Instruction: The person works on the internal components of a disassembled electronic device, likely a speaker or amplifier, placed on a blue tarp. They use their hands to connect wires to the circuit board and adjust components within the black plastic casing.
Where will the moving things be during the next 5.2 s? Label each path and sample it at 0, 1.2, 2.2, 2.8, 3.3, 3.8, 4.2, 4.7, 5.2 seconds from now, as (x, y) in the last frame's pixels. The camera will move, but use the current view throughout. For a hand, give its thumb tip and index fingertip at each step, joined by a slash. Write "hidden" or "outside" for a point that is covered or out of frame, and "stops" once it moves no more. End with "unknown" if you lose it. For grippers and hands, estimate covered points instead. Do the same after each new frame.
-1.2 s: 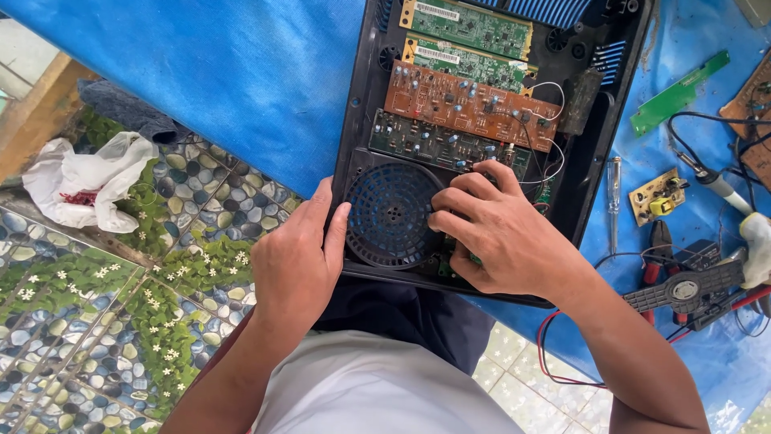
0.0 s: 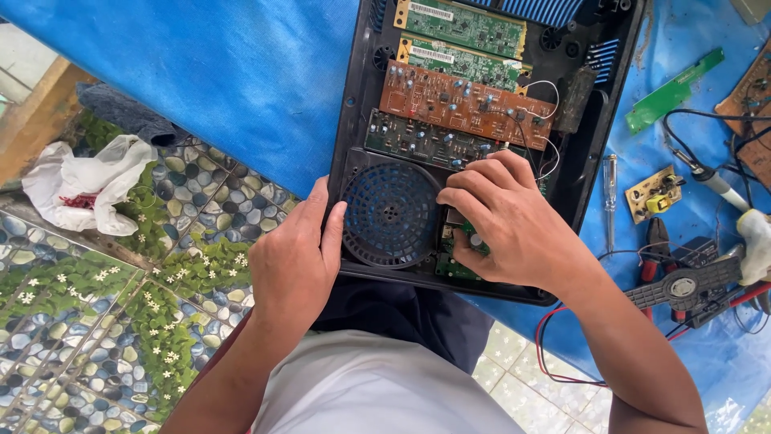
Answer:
left hand: (340, 208)/(327, 178) (450, 245)/(442, 208) (432, 243)/(441, 218) (433, 237)/(442, 204) (427, 232)/(442, 209) (431, 236)/(445, 206) (436, 236)/(445, 207) (435, 236)/(447, 215) (442, 238)/(456, 208)
right hand: (455, 234)/(441, 200) (462, 229)/(455, 186) (459, 230)/(450, 192) stops

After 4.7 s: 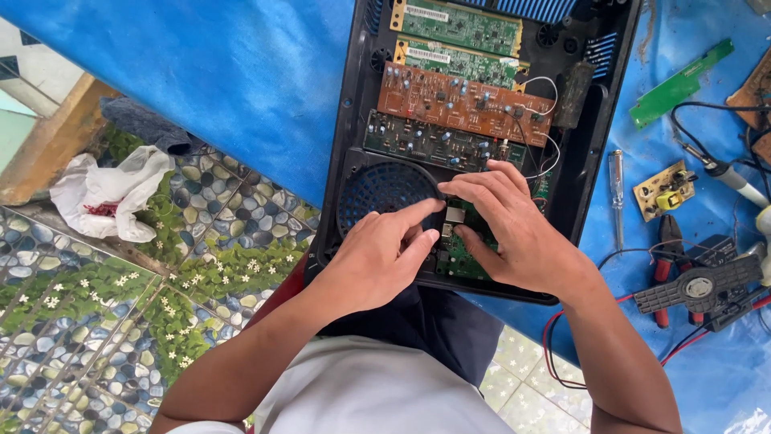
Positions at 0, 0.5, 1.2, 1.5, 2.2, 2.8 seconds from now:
left hand: (432, 233)/(445, 213) (439, 234)/(454, 205) (436, 233)/(441, 202) (440, 234)/(442, 203) (438, 237)/(438, 212) (340, 202)/(331, 169)
right hand: (456, 227)/(440, 189) (455, 226)/(442, 187) (458, 228)/(444, 187) (458, 228)/(446, 187) (459, 228)/(448, 173) (491, 224)/(498, 165)

